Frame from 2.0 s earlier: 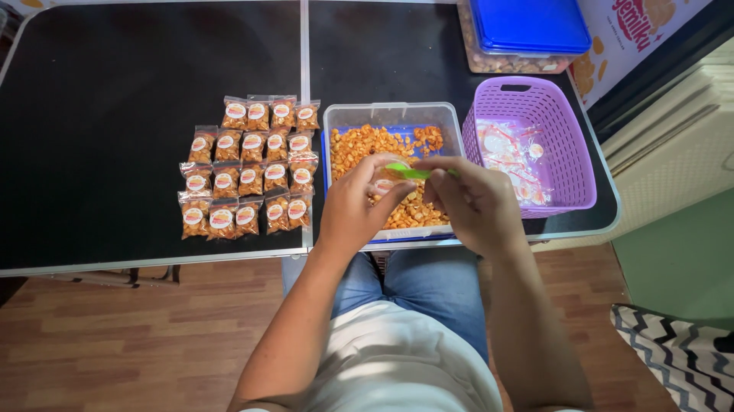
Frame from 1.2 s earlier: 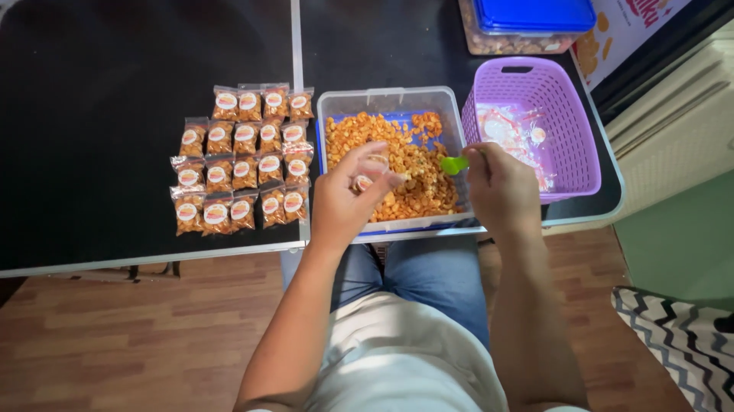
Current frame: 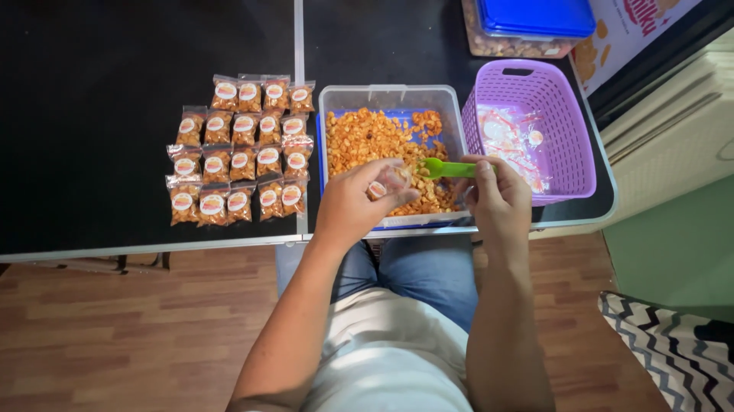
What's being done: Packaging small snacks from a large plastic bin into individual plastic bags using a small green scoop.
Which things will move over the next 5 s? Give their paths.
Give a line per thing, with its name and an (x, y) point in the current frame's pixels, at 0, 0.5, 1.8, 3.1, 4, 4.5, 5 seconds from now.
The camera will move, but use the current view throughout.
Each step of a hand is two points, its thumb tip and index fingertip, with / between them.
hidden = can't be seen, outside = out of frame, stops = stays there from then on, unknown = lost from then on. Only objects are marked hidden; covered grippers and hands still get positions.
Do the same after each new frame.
small green scoop: (452, 169) (439, 170) (463, 190) (437, 167) (433, 169) (422, 168) (456, 188)
right hand: (485, 162)/(463, 157) (475, 165)/(451, 159) (489, 175)/(476, 179) (470, 154)/(449, 153) (466, 159)/(445, 156) (453, 169)/(437, 162) (476, 174)/(467, 178)

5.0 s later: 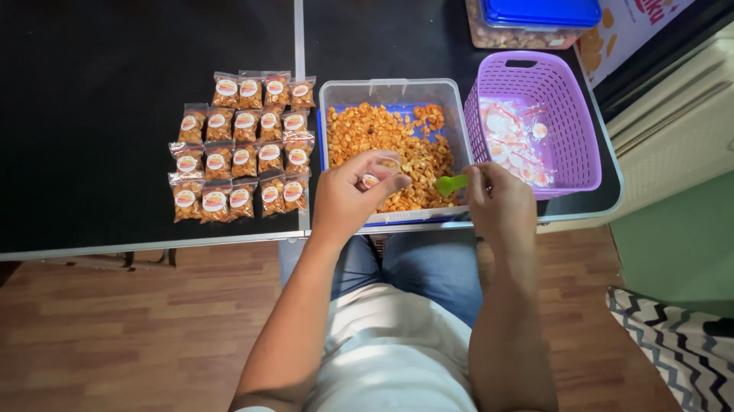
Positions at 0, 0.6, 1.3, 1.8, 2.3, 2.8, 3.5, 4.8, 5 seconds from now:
small green scoop: (456, 182) (448, 184) (450, 184) (449, 179) (437, 154) (468, 163) (450, 184) (462, 183) (458, 183)
right hand: (476, 168)/(467, 172) (473, 171)/(456, 174) (470, 170)/(458, 175) (481, 165)/(461, 167) (472, 146)/(452, 142) (496, 154)/(479, 153) (473, 171)/(460, 175) (481, 169)/(474, 175) (476, 170)/(467, 176)

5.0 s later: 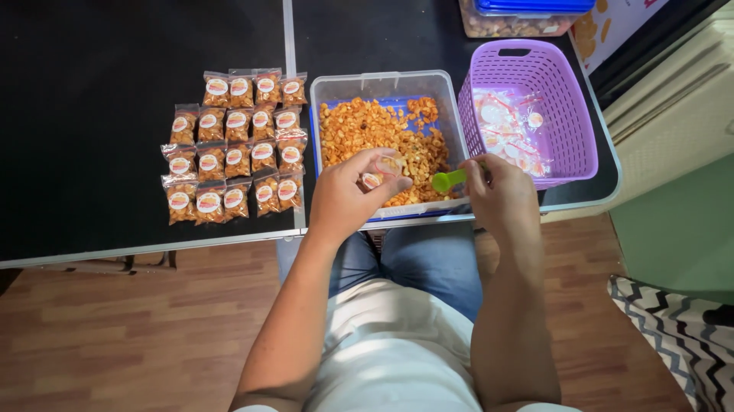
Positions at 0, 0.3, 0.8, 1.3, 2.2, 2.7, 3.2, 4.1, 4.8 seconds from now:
small green scoop: (453, 177) (448, 180) (439, 184) (442, 145) (450, 185) (451, 172) (433, 153) (457, 175) (436, 181)
right hand: (470, 164)/(462, 170) (466, 166)/(458, 171) (465, 168)/(449, 172) (481, 135)/(457, 132) (468, 165)/(460, 175) (483, 152)/(463, 160) (470, 138)/(446, 142) (471, 160)/(472, 164) (454, 163)/(442, 172)

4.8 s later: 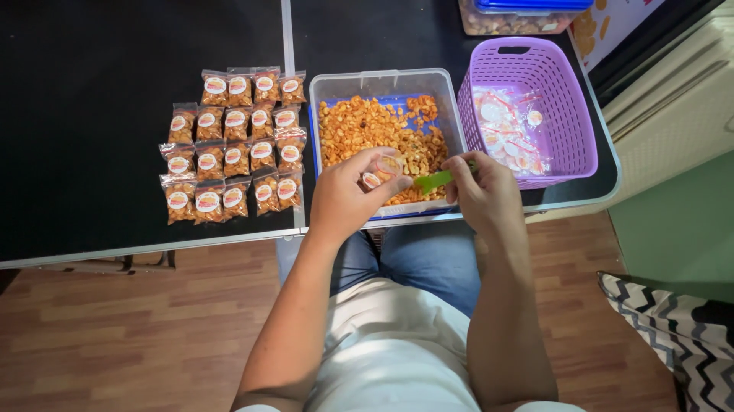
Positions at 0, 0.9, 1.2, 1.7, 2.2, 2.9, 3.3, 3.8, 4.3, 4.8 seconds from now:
small green scoop: (437, 179) (431, 149) (427, 152) (407, 151) (454, 154) (436, 173) (429, 175) (447, 153) (397, 159) (455, 166)
small clear bag with round label: (378, 173) (381, 175) (378, 175) (372, 172) (348, 168) (367, 167) stops
left hand: (411, 183)/(396, 151) (410, 185)/(395, 153) (409, 185)/(395, 155) (401, 182)/(391, 158) (365, 162)/(371, 129) (392, 175)/(384, 135) (399, 183)/(392, 149) (407, 182)/(381, 179) (405, 181)/(384, 178) (402, 185)/(392, 152)
right hand: (455, 160)/(443, 169) (463, 130)/(441, 136) (455, 135)/(435, 140) (428, 157)/(417, 149) (474, 152)/(465, 144) (452, 163)/(443, 163) (448, 163)/(438, 163) (474, 142)/(456, 140) (419, 165)/(407, 153) (470, 155)/(461, 154)

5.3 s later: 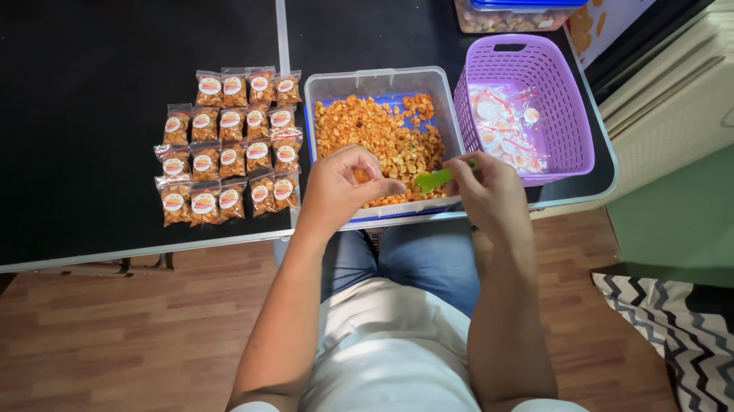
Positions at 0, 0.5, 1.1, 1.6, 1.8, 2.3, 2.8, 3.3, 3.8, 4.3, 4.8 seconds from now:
small green scoop: (437, 177) (438, 151) (405, 155) (434, 160) (429, 163) (431, 165) (428, 173) (436, 164) (410, 156) (397, 155) (447, 140)
left hand: (405, 187)/(378, 183) (409, 186)/(377, 183) (405, 182)/(376, 174) (394, 175)/(378, 155) (397, 181)/(379, 168) (406, 184)/(378, 177) (408, 182)/(381, 174) (409, 180)/(378, 172) (407, 185)/(374, 177) (396, 180)/(384, 147) (391, 167)/(380, 143)
right hand: (456, 163)/(445, 167) (468, 140)/(450, 138) (432, 162)/(419, 151) (452, 153)/(442, 150) (446, 156)/(436, 154) (453, 153)/(439, 152) (443, 161)/(433, 161) (460, 151)/(446, 151) (434, 146)/(418, 143) (415, 157)/(401, 150) (468, 140)/(456, 134)

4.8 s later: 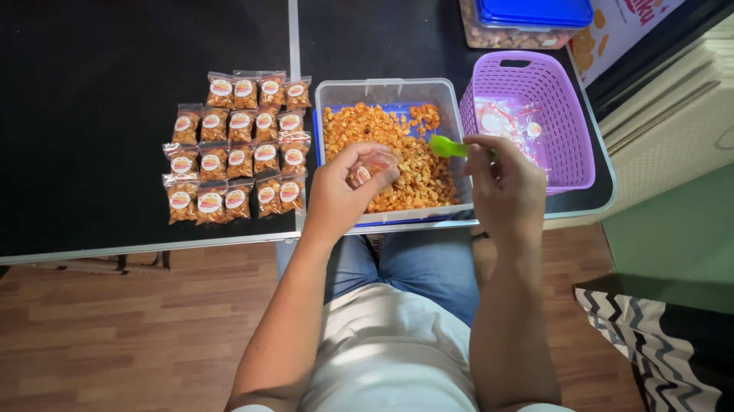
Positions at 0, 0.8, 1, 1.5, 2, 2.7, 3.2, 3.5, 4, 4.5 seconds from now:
small green scoop: (455, 149) (436, 179) (426, 174) (437, 184) (444, 168) (431, 152) (426, 155) (414, 154) (392, 102) (392, 109)
left hand: (399, 174)/(390, 149) (400, 178)/(391, 153) (400, 178)/(389, 153) (401, 176)/(391, 151) (402, 179)/(390, 155) (405, 185)/(395, 159) (400, 181)/(391, 156) (403, 180)/(393, 153) (408, 187)/(398, 162) (398, 177)/(389, 152)
right hand: (476, 150)/(464, 144) (453, 173)/(440, 169) (447, 173)/(436, 165) (448, 174)/(441, 176) (465, 159)/(447, 155) (458, 151)/(441, 143) (451, 157)/(434, 145) (439, 167)/(428, 152) (402, 88)/(399, 93) (399, 96)/(391, 105)

